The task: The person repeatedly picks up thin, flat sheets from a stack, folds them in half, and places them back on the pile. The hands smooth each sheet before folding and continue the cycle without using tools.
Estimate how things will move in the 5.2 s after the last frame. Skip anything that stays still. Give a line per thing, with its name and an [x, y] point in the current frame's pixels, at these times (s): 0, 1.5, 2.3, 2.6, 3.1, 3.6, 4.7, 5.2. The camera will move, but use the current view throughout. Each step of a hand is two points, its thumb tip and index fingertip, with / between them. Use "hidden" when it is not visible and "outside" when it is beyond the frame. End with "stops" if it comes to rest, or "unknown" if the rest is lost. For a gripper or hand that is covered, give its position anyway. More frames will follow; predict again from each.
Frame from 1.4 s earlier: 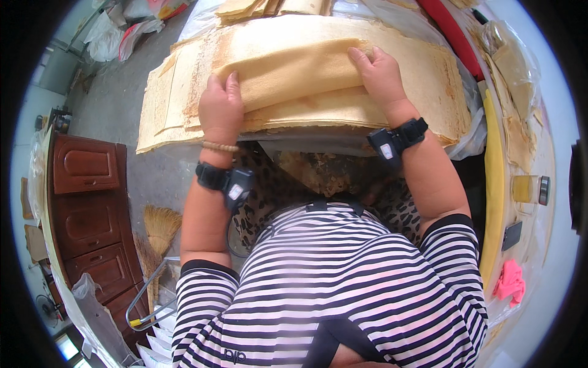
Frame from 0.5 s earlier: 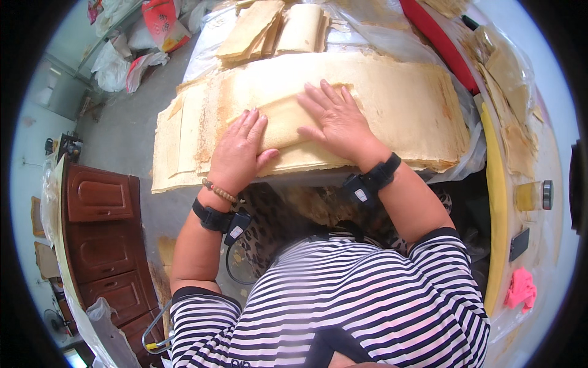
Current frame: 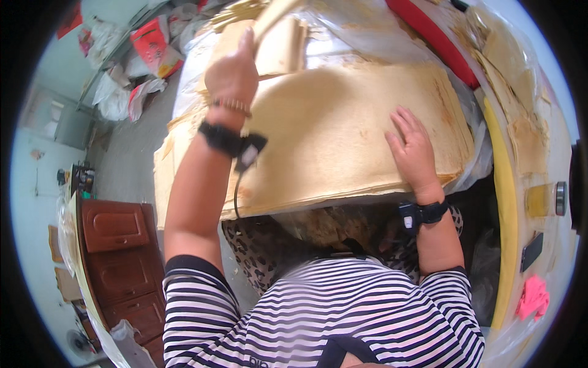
thin tan pancake sheet: [274, 15] [270, 45] stops
thin tan pancake sheet: [326, 133] [376, 130] [374, 136] [377, 132] [386, 131] [377, 138] [308, 143] [277, 134]
left hand: [246, 58]/[246, 36] [424, 141]/[416, 140] [417, 145]/[410, 139] [421, 150]/[416, 144] [433, 151]/[431, 144] [429, 107]/[416, 105] [376, 188]/[365, 162] [312, 150]/[303, 125]
right hand: [388, 130]/[393, 110] [464, 158]/[450, 163] [465, 155]/[458, 151] [454, 166]/[445, 172] [444, 165]/[440, 152] [428, 161]/[431, 154] [430, 100]/[417, 102] outside

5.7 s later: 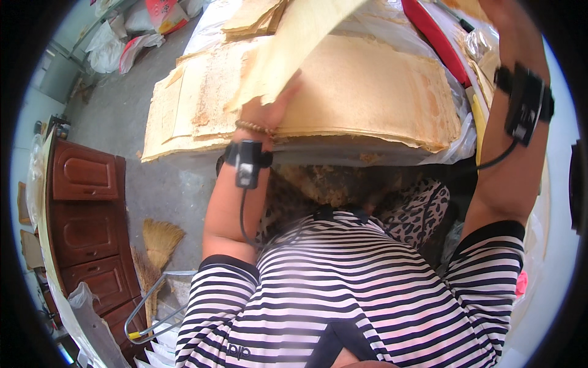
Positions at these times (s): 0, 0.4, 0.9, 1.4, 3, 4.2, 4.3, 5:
thin tan pancake sheet: [308, 26] [338, 85] [340, 92] [336, 91] [277, 80] [335, 81] [334, 83] [346, 98]
small torn pancake piece: [507, 148] [507, 148] [516, 148] [513, 143] [333, 58] hidden hidden hidden
left hand: [270, 72]/[277, 61] [185, 118]/[209, 107] [198, 120]/[196, 111] [197, 121]/[194, 111] [218, 89]/[224, 100] [311, 82]/[301, 58] [313, 83]/[302, 59] [265, 75]/[265, 61]

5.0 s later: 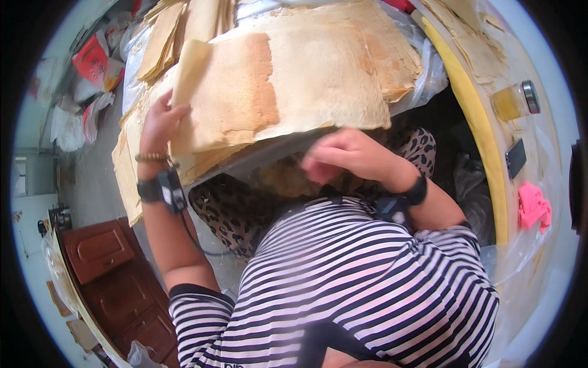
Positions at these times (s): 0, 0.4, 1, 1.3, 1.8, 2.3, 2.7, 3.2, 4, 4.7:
thin tan pancake sheet: [280, 83] [268, 80] [203, 87] [201, 96] [209, 90] [206, 93] [222, 120] [218, 98] [222, 100] [176, 10]
left hand: [189, 103]/[186, 88] [287, 150]/[289, 111] [196, 119]/[205, 116] [198, 122]/[209, 119] [235, 137]/[206, 104] [220, 147]/[213, 118] [191, 156]/[196, 144] [178, 126]/[182, 120] [242, 123]/[217, 89] [148, 58]/[149, 40]
right hand: [318, 153]/[311, 170] [348, 131]/[336, 139] [249, 106]/[233, 75] [234, 107]/[221, 85] [239, 108]/[231, 81] [259, 93]/[237, 78] [294, 109]/[273, 99] [260, 75]/[261, 70] [231, 118]/[223, 78] [313, 50]/[319, 16]

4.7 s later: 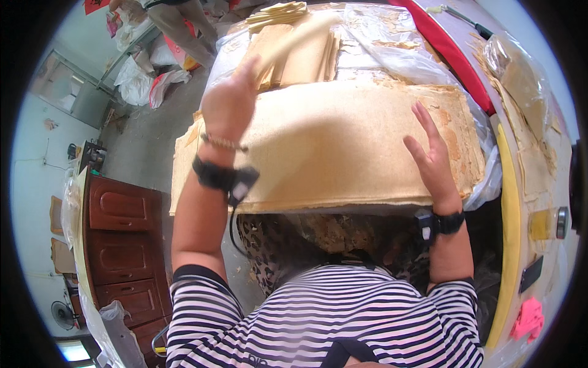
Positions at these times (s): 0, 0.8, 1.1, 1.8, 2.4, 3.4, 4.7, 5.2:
thin tan pancake sheet: [292, 41] [259, 56] stops
thin tan pancake sheet: [335, 143] [335, 143] [335, 143] [365, 140] [353, 153] [289, 154] [439, 102] [406, 115]
left hand: [250, 76]/[256, 57] [411, 193]/[418, 173] [408, 181]/[411, 166] [426, 183]/[423, 176] [366, 194]/[368, 189] [229, 206]/[228, 197] [318, 160]/[317, 130] [309, 159]/[309, 131]
right hand: [404, 138]/[418, 104] [467, 163]/[456, 159] [477, 166]/[466, 165] [464, 163]/[452, 159] [450, 161]/[444, 150] [247, 185]/[249, 178] [523, 45]/[507, 39] unknown

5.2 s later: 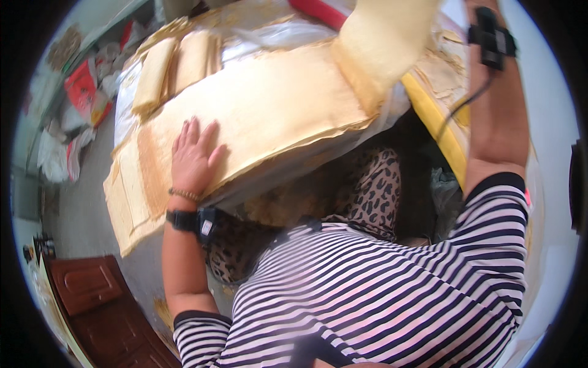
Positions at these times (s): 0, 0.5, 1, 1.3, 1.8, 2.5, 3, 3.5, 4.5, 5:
thin tan pancake sheet: [289, 70] [265, 94] [253, 114] [254, 112] [243, 116] [241, 111] [259, 109] [256, 111] [232, 122] [220, 125]
small torn pancake piece: hidden [445, 70] [438, 68] [434, 35] [244, 117] [211, 126] [207, 131] stops
small torn pancake piece: hidden hidden hidden hidden hidden hidden [446, 74] [445, 69] [255, 108] [253, 88]
left hand: [220, 146]/[211, 122] [162, 167]/[172, 153] [164, 182]/[171, 176] [166, 183]/[171, 179] [173, 177]/[177, 173] [178, 175]/[183, 168] [171, 180]/[178, 176] [169, 183]/[174, 179] [175, 178]/[184, 173] [147, 188]/[153, 184]

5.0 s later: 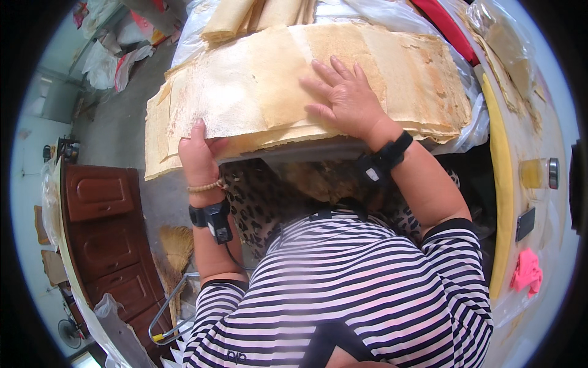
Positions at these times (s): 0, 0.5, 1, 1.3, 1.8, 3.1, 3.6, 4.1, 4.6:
thin tan pancake sheet: [299, 78] [324, 50] [338, 54] [329, 69] [337, 73] [325, 86] [287, 72] [289, 71] [301, 103]
left hand: [195, 119]/[204, 115] [346, 80]/[346, 69] [364, 92]/[364, 78] [337, 38]/[327, 11] [335, 73]/[320, 46] [308, 127]/[313, 105] [266, 89]/[266, 85] [305, 120]/[288, 91] [245, 140]/[251, 127]
right hand: [308, 104]/[305, 79] [312, 99]/[315, 80] [379, 50]/[359, 47] [369, 63]/[363, 62] [359, 76]/[361, 53] [389, 137]/[368, 129] [306, 91]/[302, 66] [320, 97]/[312, 70] [363, 109]/[355, 98]

